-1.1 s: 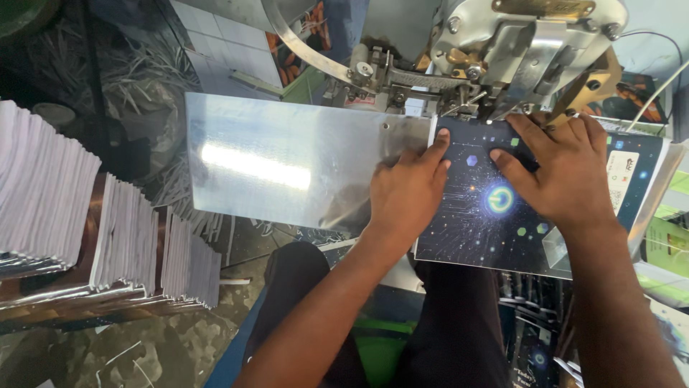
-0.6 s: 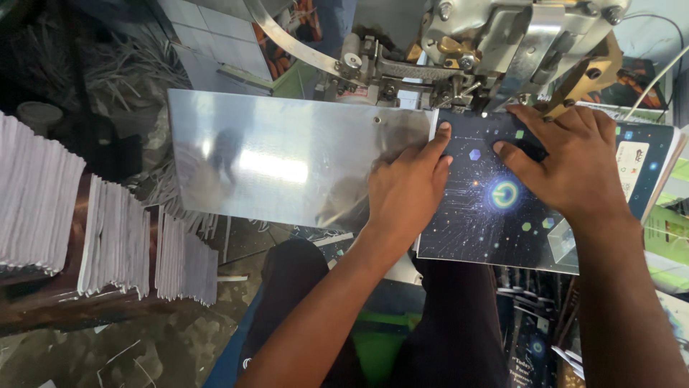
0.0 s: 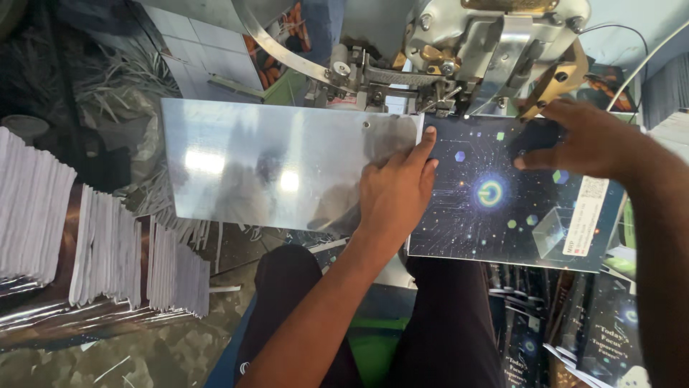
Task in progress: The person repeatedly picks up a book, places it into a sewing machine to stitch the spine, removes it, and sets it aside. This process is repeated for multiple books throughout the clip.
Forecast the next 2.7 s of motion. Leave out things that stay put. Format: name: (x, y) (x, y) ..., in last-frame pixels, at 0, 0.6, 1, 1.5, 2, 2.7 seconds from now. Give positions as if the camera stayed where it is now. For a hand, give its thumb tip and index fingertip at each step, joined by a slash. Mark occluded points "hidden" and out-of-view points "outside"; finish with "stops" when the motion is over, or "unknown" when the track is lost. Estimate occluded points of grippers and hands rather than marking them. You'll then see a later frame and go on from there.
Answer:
book with dark sci-fi cover: (512, 192) (576, 192) (671, 195) outside (632, 195) (613, 200)
left hand: (436, 164)/(433, 129) (523, 205)/(498, 180) (667, 201)/(643, 212) (658, 185)/(654, 177) (563, 174)/(557, 184) (542, 176)/(538, 193)
right hand: (520, 168)/(538, 108) (611, 177)/(628, 113) outside outside (567, 241)/(585, 195) (612, 297)/(616, 279)

